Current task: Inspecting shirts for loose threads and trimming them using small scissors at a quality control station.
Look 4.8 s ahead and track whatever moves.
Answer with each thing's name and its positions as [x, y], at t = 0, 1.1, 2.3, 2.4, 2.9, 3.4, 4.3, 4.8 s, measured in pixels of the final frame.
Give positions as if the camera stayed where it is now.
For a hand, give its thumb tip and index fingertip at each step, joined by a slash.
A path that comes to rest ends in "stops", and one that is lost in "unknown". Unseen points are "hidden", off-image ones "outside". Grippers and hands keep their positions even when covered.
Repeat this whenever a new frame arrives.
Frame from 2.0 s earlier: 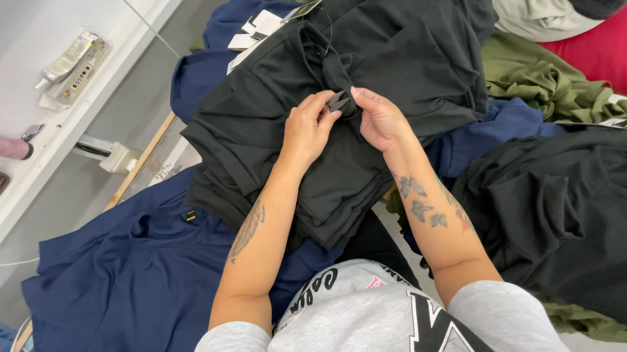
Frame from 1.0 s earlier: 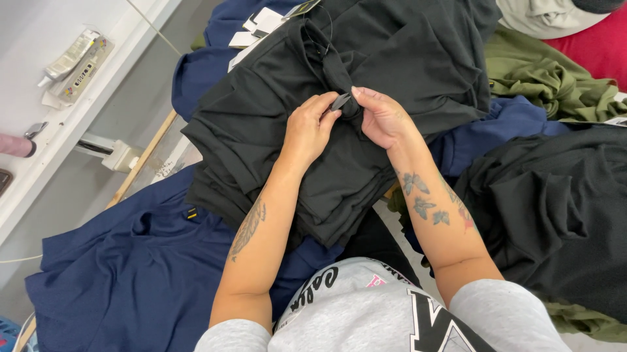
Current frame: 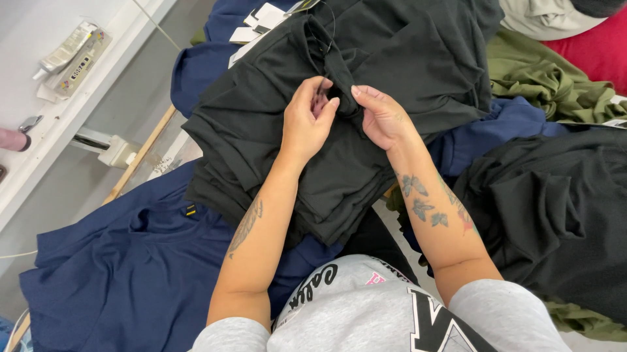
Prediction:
small thread snips: [320, 91] [321, 103] [338, 102] [338, 102] [336, 101] [317, 86] [477, 186] [622, 276]
black T-shirt: [355, 84] [353, 85] [354, 86] [354, 87] [353, 86] [353, 81] [440, 123] outside
left hand: [335, 100]/[330, 85] [334, 100]/[336, 96] [342, 110]/[340, 95] [342, 110]/[341, 95] [340, 107]/[342, 96] [323, 92]/[319, 78] [287, 132]/[266, 110] [571, 256]/outside
right hand: [356, 89]/[352, 89] [352, 90]/[351, 90] [358, 87]/[352, 89] [358, 88]/[351, 90] [354, 91]/[348, 91] [354, 95]/[346, 87] outside unknown

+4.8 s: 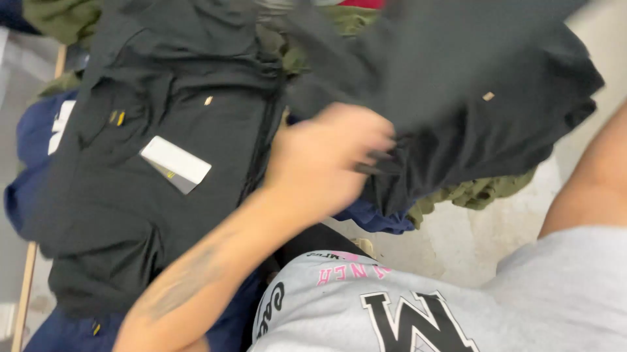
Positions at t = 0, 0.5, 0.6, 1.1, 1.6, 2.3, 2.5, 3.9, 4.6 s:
small thread snips: [372, 162] [79, 145] [40, 143] [91, 136] [99, 133] [81, 151] [63, 159] [72, 207] [54, 211]
black T-shirt: [441, 68] [402, 125] stops
black T-shirt: [167, 137] [167, 137] [167, 137] [168, 162] [173, 162] [163, 161] [164, 166] [166, 178] [163, 178]
left hand: [342, 169]/[387, 132] [75, 109]/[83, 103] [49, 129]/[55, 132] [106, 135]/[90, 125] [108, 136]/[106, 130] [91, 142]/[90, 131] [84, 164]/[80, 160] [98, 185]/[104, 194] [74, 184]/[76, 215]

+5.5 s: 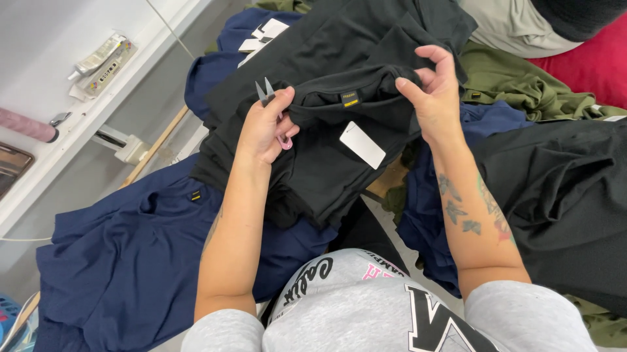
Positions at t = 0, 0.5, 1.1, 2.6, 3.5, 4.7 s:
small thread snips: [267, 97] [270, 99] [324, 179] [378, 132] [383, 134] hidden
left hand: [292, 88]/[274, 112] [295, 92]/[292, 103] [314, 169]/[318, 171] [377, 141]/[378, 124] [382, 144]/[383, 127] unknown
right hand: [398, 79]/[418, 53] [412, 72]/[425, 49] [420, 103]/[427, 116] [391, 115]/[379, 114] [388, 118]/[378, 119] unknown

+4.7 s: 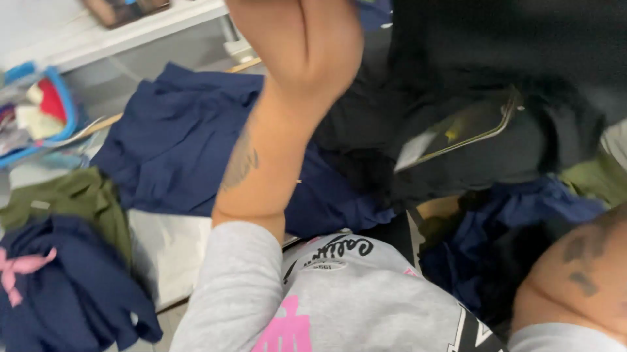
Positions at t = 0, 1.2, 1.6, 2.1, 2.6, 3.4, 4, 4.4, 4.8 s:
small thread snips: hidden hidden hidden [480, 44] [470, 35] [476, 38] [483, 56] [480, 58] [489, 46]
black T-shirt: hidden [177, 197] [275, 111] stops
black T-shirt: hidden [457, 110] [457, 110] [470, 106] [451, 107] [462, 103] [467, 101] [465, 105] [467, 107]

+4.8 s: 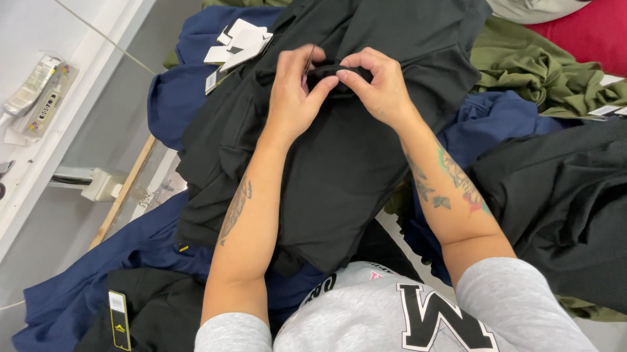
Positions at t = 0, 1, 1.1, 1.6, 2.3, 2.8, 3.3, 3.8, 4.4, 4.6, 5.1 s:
small thread snips: [308, 66] [321, 73] [322, 74] [316, 71] [319, 77] [322, 76] [322, 77] [322, 73] [303, 64] [305, 74] [304, 75]
left hand: [332, 79]/[324, 57] [313, 81]/[323, 64] [313, 81]/[324, 65] [312, 79]/[320, 62] [312, 83]/[322, 74] [314, 84]/[325, 70] [315, 85]/[324, 71] [314, 81]/[323, 72] [311, 73]/[308, 55] [315, 76]/[318, 70] [314, 71]/[317, 76]
right hand: [339, 71]/[340, 70] [333, 72]/[332, 67] [332, 73]/[331, 67] [331, 74]/[330, 68] [331, 76]/[330, 71] [330, 77]/[327, 71] [328, 77]/[325, 70] [328, 77]/[325, 71] [327, 74]/[327, 69] [329, 65]/[328, 62] [331, 63]/[324, 62]

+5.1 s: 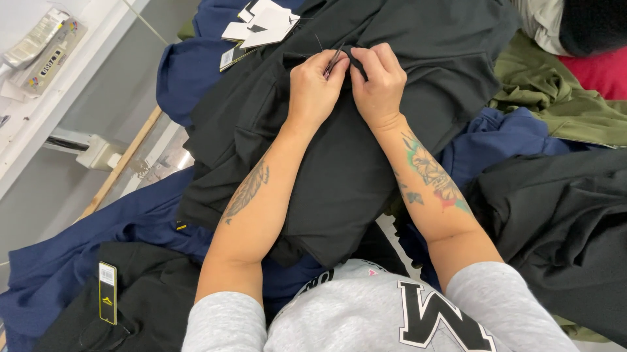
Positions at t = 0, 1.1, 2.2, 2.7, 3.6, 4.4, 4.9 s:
small thread snips: [332, 65] [333, 58] [344, 53] [344, 51] [347, 53] [345, 50] [344, 50]
left hand: [343, 61]/[346, 67] [331, 62]/[331, 67] [339, 60]/[337, 57] [340, 61]/[338, 58] [343, 63]/[338, 66] [341, 61]/[336, 59] [339, 60]/[336, 58]

